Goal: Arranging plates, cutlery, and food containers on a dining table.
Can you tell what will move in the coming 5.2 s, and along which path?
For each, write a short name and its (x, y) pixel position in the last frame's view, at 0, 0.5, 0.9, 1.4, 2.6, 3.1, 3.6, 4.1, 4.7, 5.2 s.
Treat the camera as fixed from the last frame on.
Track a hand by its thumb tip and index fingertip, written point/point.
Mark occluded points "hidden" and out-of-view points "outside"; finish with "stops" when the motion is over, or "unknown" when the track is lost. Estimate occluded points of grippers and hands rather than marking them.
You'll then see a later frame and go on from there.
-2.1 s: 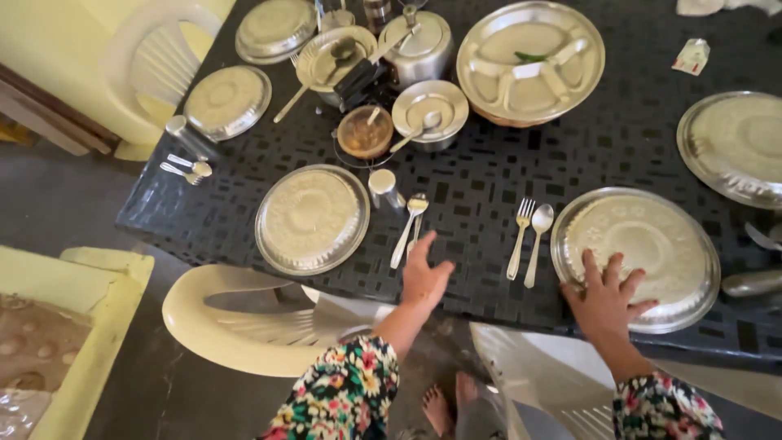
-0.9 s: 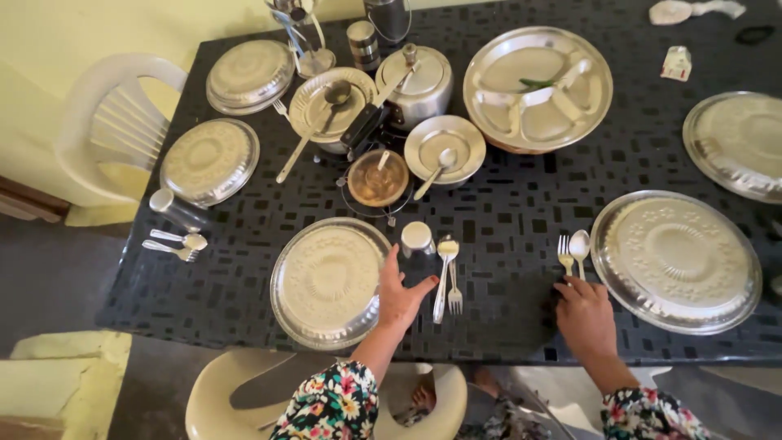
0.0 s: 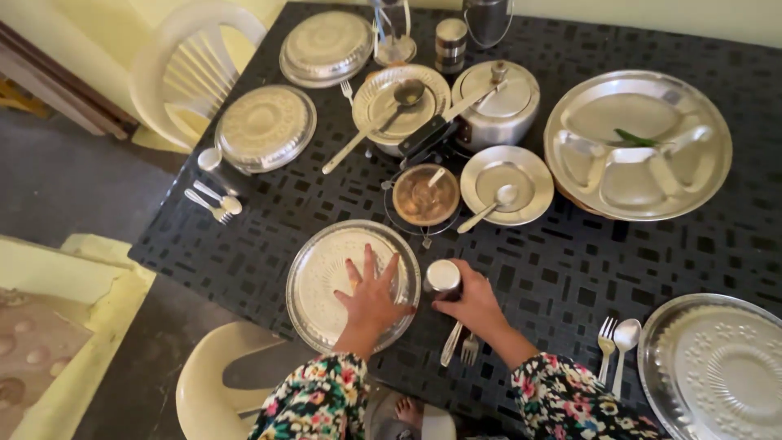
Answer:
short steel tumbler: (444, 280) (427, 288) (413, 291) (413, 291) (413, 291) (413, 291) (404, 322) (402, 312) stops
steel spoon: (455, 337) (455, 337) (455, 337) (455, 337) (455, 337) (455, 337) (455, 337) (455, 337) (435, 298) (402, 273)
small steel fork: (472, 340) (472, 340) (472, 340) (472, 340) (472, 340) (472, 340) (472, 340) (461, 329) (442, 314) (416, 281)
embossed steel plate: (353, 286) (340, 287) (331, 286) (331, 286) (331, 286) (331, 286) (320, 299) (322, 295) stops
left hand: (413, 316)/(397, 256) (388, 329)/(381, 263) (378, 310)/(379, 258) (372, 280)/(364, 248) (374, 287)/(369, 252) (393, 326)/(390, 270) (366, 346)/(355, 292) (294, 329)/(272, 318) (314, 321)/(266, 322) (311, 320)/(263, 319)
right hand: (435, 304)/(444, 267) (419, 313)/(424, 277) (453, 281)/(444, 254) (530, 202)/(524, 206) (529, 214)/(533, 220) (429, 323)/(426, 274) (395, 350)/(399, 303) (455, 319)/(467, 314) (432, 305)/(440, 288) (415, 287)/(412, 276)

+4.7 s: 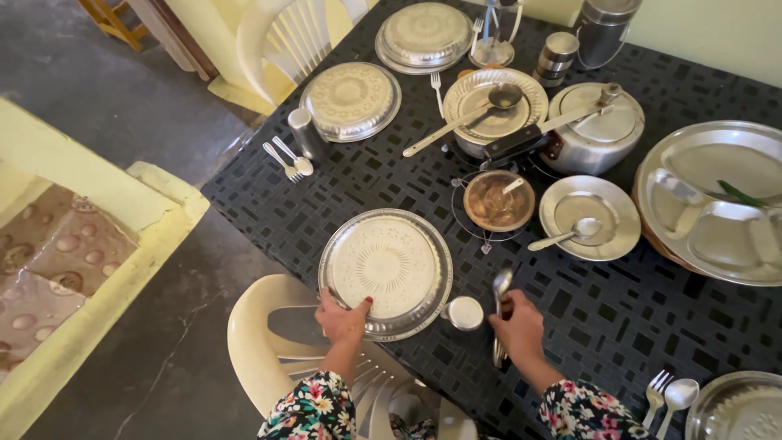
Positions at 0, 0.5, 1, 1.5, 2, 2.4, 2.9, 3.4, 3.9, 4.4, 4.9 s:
steel spoon: (500, 308) (476, 275) (481, 302) (484, 307) (499, 326) (494, 343) stops
small steel fork: (502, 325) (485, 286) (495, 298) (495, 324) (520, 320) (516, 340) (528, 348) (516, 344) (516, 332) stops
left hand: (369, 300)/(322, 288) (368, 298)/(321, 285) (446, 324)/(449, 278) (478, 354)/(472, 308) (478, 347)/(473, 304) (485, 337)/(480, 295) (484, 337)/(479, 294) (484, 339)/(479, 295) (450, 343)/(455, 286) (414, 338)/(422, 286) (399, 343)/(419, 289)
right hand: (494, 314)/(506, 300) (483, 292)/(483, 280) (483, 307)/(490, 296) (481, 308)/(503, 298) (497, 327)/(499, 327) (486, 341)/(493, 347) (525, 321)/(519, 322) (514, 322)/(526, 317) (476, 346)/(485, 290) (457, 335)/(472, 298) (453, 332)/(475, 290)

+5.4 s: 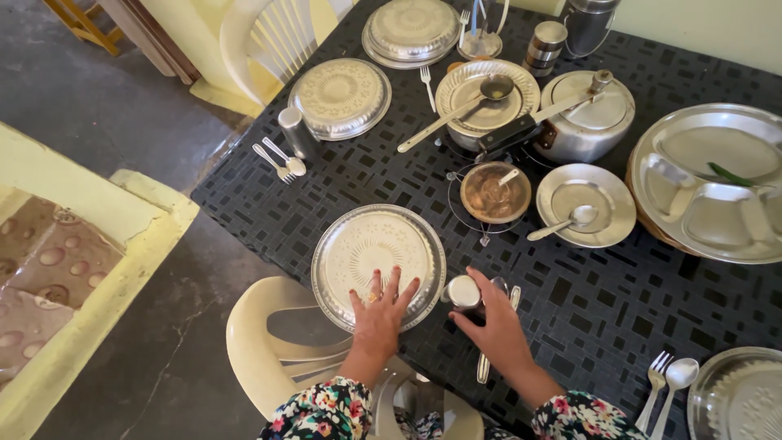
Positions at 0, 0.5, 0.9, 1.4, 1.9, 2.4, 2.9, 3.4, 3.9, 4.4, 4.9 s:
short steel tumbler: (461, 293) (464, 291) (464, 295) (471, 257) (471, 249) stops
steel spoon: (489, 334) (489, 334) (489, 334) (489, 334) (489, 334) (465, 322) (460, 314) (449, 317) stops
small steel fork: (513, 307) (513, 307) (509, 319) (511, 318) (510, 310) (508, 312) (493, 329) (479, 336) (483, 325) (464, 326) (463, 318)
left hand: (390, 328)/(416, 278) (465, 328)/(447, 268) (476, 314)/(462, 271) (484, 277)/(473, 236) (484, 269)/(469, 219) (459, 319)/(456, 313) (452, 327)/(451, 313) (442, 324)/(445, 316) (443, 325)/(443, 316) (450, 323)/(447, 317) (462, 324)/(458, 320)
right hand: (453, 316)/(473, 267) (507, 335)/(518, 333) (494, 339)/(503, 339) (487, 338)/(496, 340) (479, 331)/(490, 339) (468, 325)/(476, 329) (487, 334)/(496, 335) (495, 337)/(483, 329) (482, 331)/(481, 332) (463, 332)/(467, 335) (511, 326)/(517, 326)

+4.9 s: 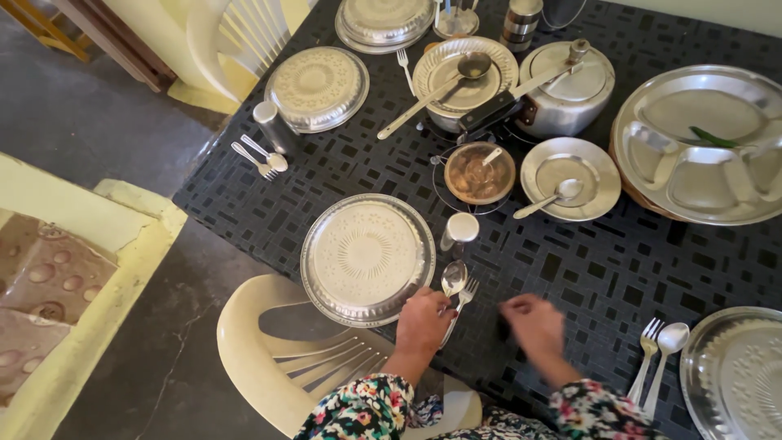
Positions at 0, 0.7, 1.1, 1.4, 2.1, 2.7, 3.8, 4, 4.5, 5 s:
steel spoon: (444, 303) (461, 299) stops
steel spoon: (662, 364) (680, 351) (710, 361) (723, 370) (724, 367) (744, 366) (728, 358) (726, 359) (701, 362) (690, 366)
long steel fork: (644, 362) (657, 347) (676, 368) (676, 368) (696, 377) (683, 355) (677, 363) (675, 361) (673, 363) (668, 353)
left hand: (452, 309)/(448, 305) (523, 361)/(523, 355) (597, 400)/(606, 388) (636, 403)/(665, 378) (721, 385)/(694, 372) (707, 360)/(698, 352) (711, 368)/(686, 365) (709, 369)/(686, 367) (715, 371)/(688, 367) (732, 417)/(745, 390)
right hand: (502, 306)/(508, 306) (643, 382)/(651, 375) (656, 401)/(660, 385) (685, 402)/(689, 387) (708, 408)/(709, 412) (747, 393)/(756, 394) (724, 382)/(734, 398) (722, 386)/(732, 393) (719, 388)/(719, 386) outside

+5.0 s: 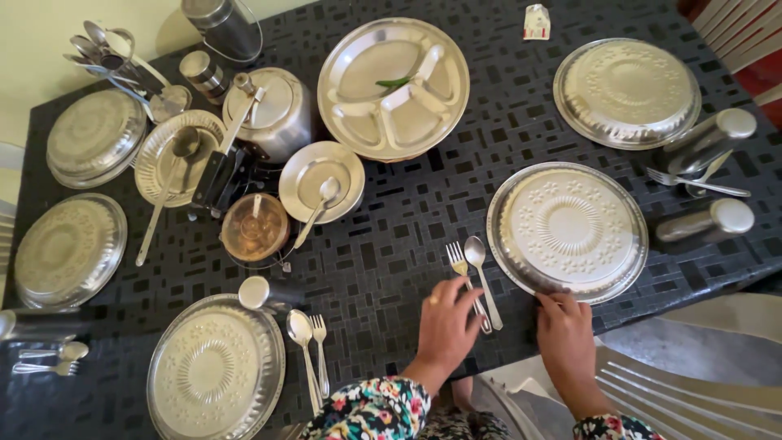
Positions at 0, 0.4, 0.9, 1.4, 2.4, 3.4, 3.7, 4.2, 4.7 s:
cream plastic chair: (678, 367) (678, 367) (678, 367) (678, 367) (694, 397) (716, 429) outside outside outside
left hand: (484, 319)/(480, 290) (493, 347)/(490, 301) (484, 342)/(492, 300) (489, 349)/(494, 305) outside outside outside outside (653, 318)/(653, 302)
right hand: (540, 308)/(538, 294) (543, 308)/(538, 293) (575, 307)/(583, 291) (578, 307)/(596, 281) (665, 348)/(665, 330) outside/(677, 430) outside/(644, 433) (611, 413)/(598, 398) (666, 307)/(656, 296)

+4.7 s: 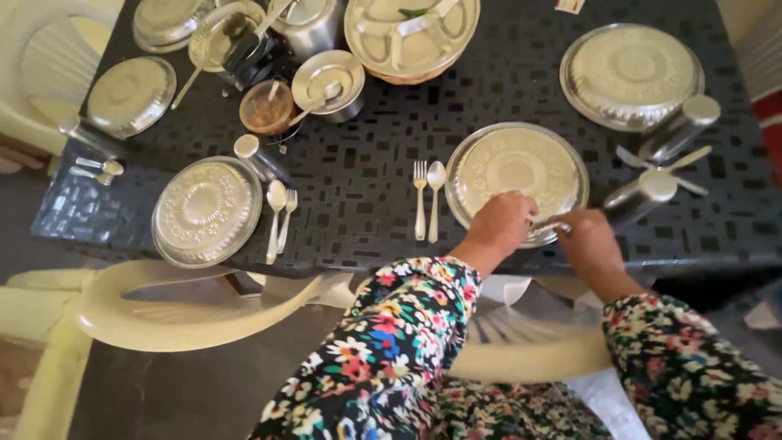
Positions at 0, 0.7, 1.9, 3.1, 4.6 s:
tall steel tumbler: (639, 197) (639, 197) (639, 197) (639, 197) (603, 121)
left hand: (529, 224)/(535, 213) (517, 232)/(516, 234) (446, 210)/(435, 184) (497, 179)/(478, 144) (527, 218)/(516, 163)
right hand: (559, 232)/(552, 222) (571, 229)/(563, 226) (550, 210)/(563, 168) (541, 199)/(566, 162) (596, 127)/(605, 94)

